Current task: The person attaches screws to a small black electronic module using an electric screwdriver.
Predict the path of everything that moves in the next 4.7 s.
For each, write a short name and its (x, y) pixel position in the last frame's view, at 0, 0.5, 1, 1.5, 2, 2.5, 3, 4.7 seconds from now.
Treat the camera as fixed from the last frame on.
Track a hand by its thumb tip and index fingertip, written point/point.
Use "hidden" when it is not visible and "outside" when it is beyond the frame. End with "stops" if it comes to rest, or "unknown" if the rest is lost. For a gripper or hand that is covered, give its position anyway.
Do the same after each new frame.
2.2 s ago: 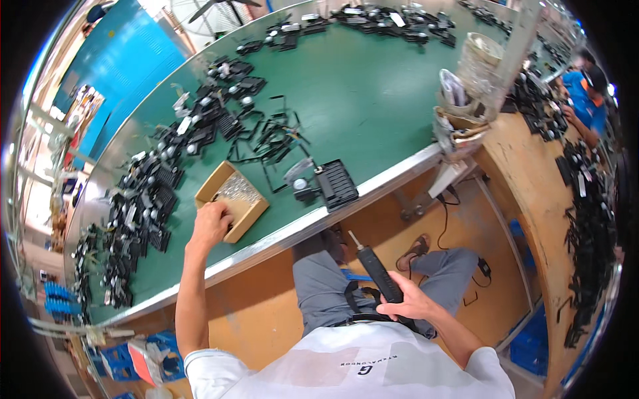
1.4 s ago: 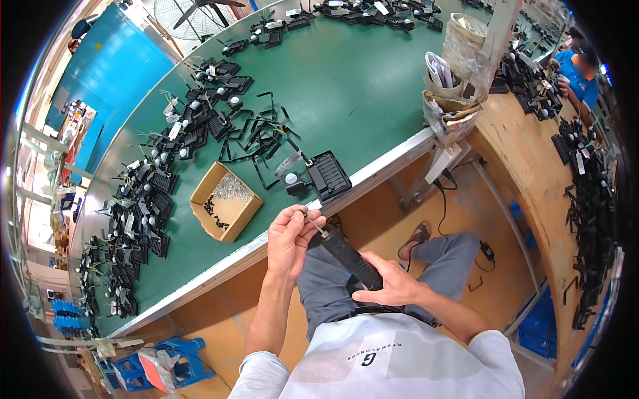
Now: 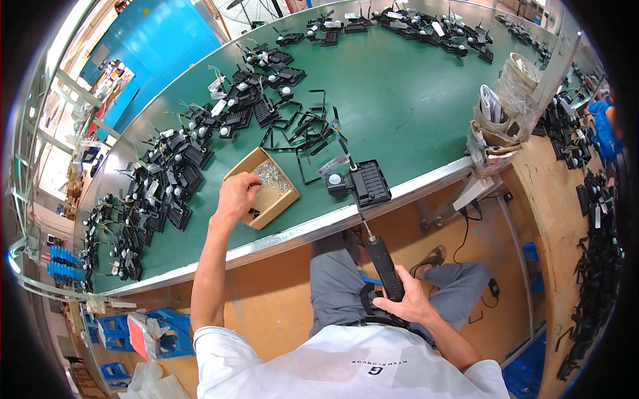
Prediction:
black electric screwdriver: (384, 267) (383, 270) (395, 262) (393, 259) (396, 252) (393, 249) (393, 249) (403, 244)
small black screw: (360, 214) (358, 223) (375, 211) (372, 210) (375, 205) (371, 206) (372, 203) hidden
left hand: (258, 188)/(259, 182) (262, 183)/(261, 180) (342, 192)/(345, 188) (360, 197)/(362, 193) (368, 197)/(368, 194) (370, 195)/(369, 194) (373, 196)/(374, 194) (365, 201)/(391, 184)
right hand: (375, 303)/(383, 271) (375, 304)/(383, 273) (385, 295)/(390, 268) (383, 291)/(389, 264) (387, 284)/(392, 256) (386, 279)/(393, 248) (385, 280)/(393, 249) (399, 273)/(400, 244)

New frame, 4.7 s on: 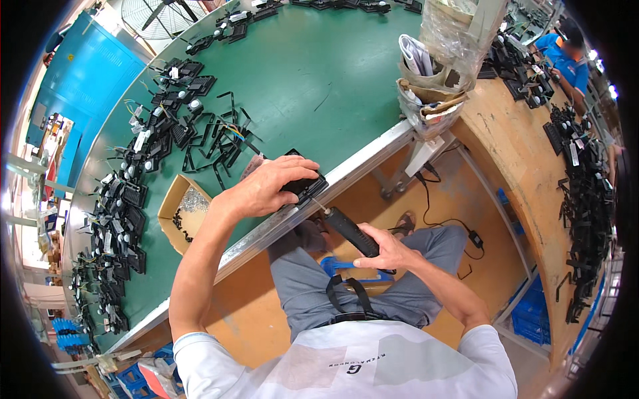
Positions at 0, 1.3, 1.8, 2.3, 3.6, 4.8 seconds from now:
black electric screwdriver: (352, 232) (359, 248) (366, 221) (371, 276) (382, 270) (413, 273)
black floodlight module with sensor: (305, 183) (306, 178) (307, 169) (323, 146) hidden hidden
left hand: (293, 201)/(317, 176) (300, 204)/(308, 188) (302, 196)/(309, 180) (333, 173)/(330, 159) (392, 162)/(404, 155) (500, 177)/(503, 133)
right hand: (356, 265)/(349, 232) (355, 283)/(359, 261) (379, 256)/(379, 220) (370, 312)/(379, 279) (374, 299)/(378, 280) (408, 286)/(408, 278)

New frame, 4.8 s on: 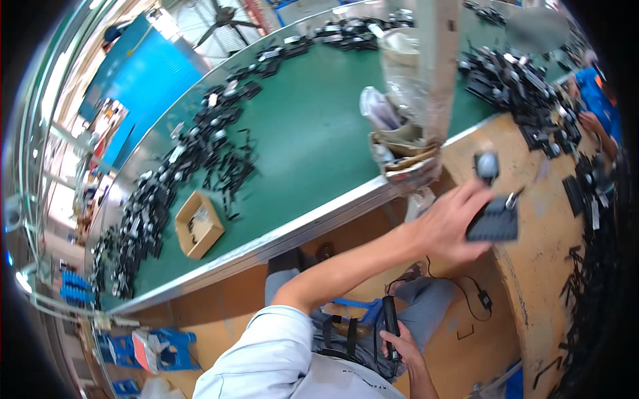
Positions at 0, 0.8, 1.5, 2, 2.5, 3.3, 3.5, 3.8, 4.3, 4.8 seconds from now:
black electric screwdriver: (390, 324) (372, 314) (373, 313) (380, 306) (372, 286) (368, 301) (363, 305) (368, 308) stops
black floodlight module with sensor: (492, 212) (264, 215) (279, 226) (288, 220) (269, 221) stops
left hand: (481, 243)/(490, 193) (282, 224)/(256, 208) (272, 243)/(283, 209) (297, 237)/(299, 202) (268, 197)/(266, 191) (230, 182)/(229, 178) (216, 204)/(213, 199) (241, 246)/(237, 242) (275, 243)/(272, 239) (262, 248)/(257, 240)
right hand: (380, 335)/(385, 327) (364, 319)/(371, 320) (362, 315)/(369, 317) (375, 307)/(378, 311) (362, 287)/(369, 294) (360, 296)/(360, 304) (353, 305)/(359, 309) (357, 307)/(363, 311) (359, 308)/(364, 311) (363, 307)/(369, 311)

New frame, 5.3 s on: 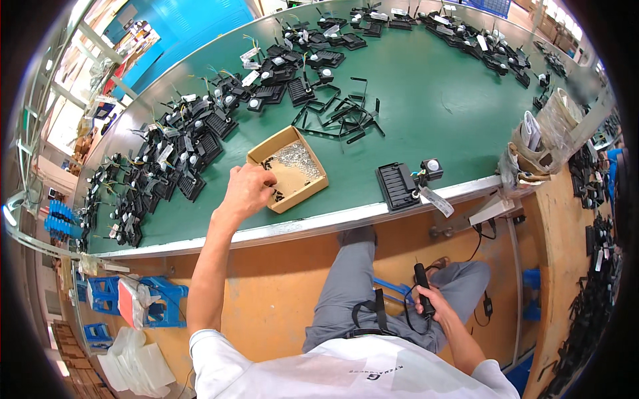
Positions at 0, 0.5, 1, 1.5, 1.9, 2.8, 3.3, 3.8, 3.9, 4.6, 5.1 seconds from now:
black electric screwdriver: (423, 290) (418, 288) (397, 280) (393, 279) (408, 292) (394, 268) (403, 283) (402, 279) (402, 277) (416, 265) (415, 264)
small black screw: hidden hidden hidden (370, 218) (377, 228) (384, 209) (384, 230) (388, 223) (387, 221) (407, 211) (403, 212)
left hand: (268, 189)/(270, 182) (273, 187)/(270, 186) (283, 150)/(288, 142) (363, 218)/(369, 214) (370, 223)/(375, 221) (386, 214)/(393, 212) (294, 158)/(294, 151) (283, 150)/(283, 147) (279, 146)/(277, 144) (385, 202)/(389, 198) (393, 206)/(396, 203)
right hand: (418, 287)/(420, 289) (408, 292)/(412, 291) (388, 312)/(392, 284) (383, 319)/(392, 280) (411, 320)/(388, 293) (380, 305)/(387, 273) (391, 318)/(397, 284) (389, 312)/(398, 282) (389, 311)/(396, 282) (401, 296)/(408, 271) (402, 295)/(409, 270)

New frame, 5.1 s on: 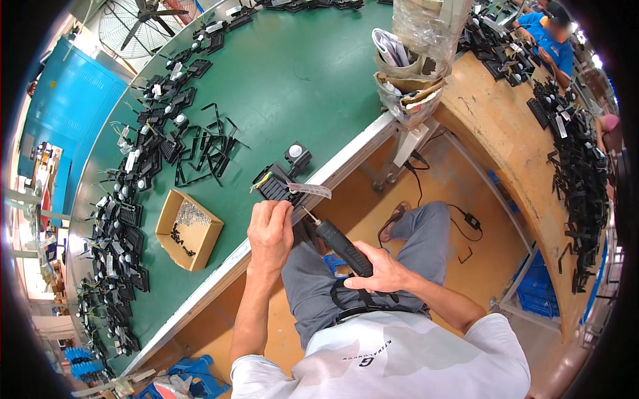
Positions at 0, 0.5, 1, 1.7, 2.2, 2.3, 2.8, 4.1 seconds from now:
black electric screwdriver: (344, 248) (341, 246) (339, 247) (335, 244) (335, 245) (334, 245) (339, 247) (359, 234)
left hand: (289, 210)/(288, 206) (285, 210)/(283, 206) (283, 211)/(283, 208) (282, 201)/(284, 200) (282, 203)/(285, 199) (285, 207)/(286, 200) (294, 207)/(299, 195) (294, 208)/(291, 193)
right hand: (345, 285)/(343, 255) (344, 282)/(341, 253) (343, 284)/(338, 255) (341, 283)/(336, 249) (340, 284)/(335, 251) (339, 284)/(333, 251) (339, 283)/(332, 254) (365, 256)/(350, 243)

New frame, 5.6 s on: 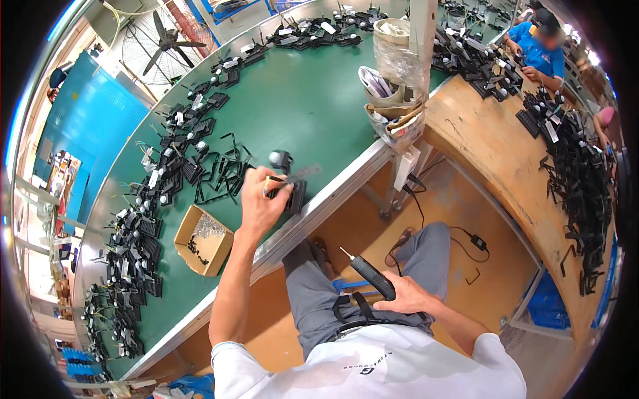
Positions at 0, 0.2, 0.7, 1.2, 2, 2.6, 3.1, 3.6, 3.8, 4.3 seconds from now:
black electric screwdriver: (372, 276) (372, 278) (371, 281) (355, 273) (345, 282) (341, 282) (320, 274) (326, 274) (328, 275) (332, 277)
black floodlight module with sensor: (287, 192) (282, 185) (286, 207) stops
small black screw: hidden hidden hidden hidden hidden hidden (268, 237) (277, 239) (277, 241) (293, 243)
left hand: (291, 189)/(286, 181) (269, 168)/(265, 163) (272, 195)/(264, 196) (202, 251)/(200, 246) (202, 246)/(202, 239) (210, 238)/(210, 232) (262, 235)/(267, 231) (268, 235)/(275, 235) (269, 237)/(274, 237) (286, 237)/(289, 240)
right hand: (377, 308)/(378, 280) (376, 308)/(376, 281) (374, 312)/(374, 283) (367, 311)/(353, 279) (352, 314)/(344, 291) (348, 315)/(339, 289) (329, 311)/(320, 271) (333, 310)/(327, 275) stops

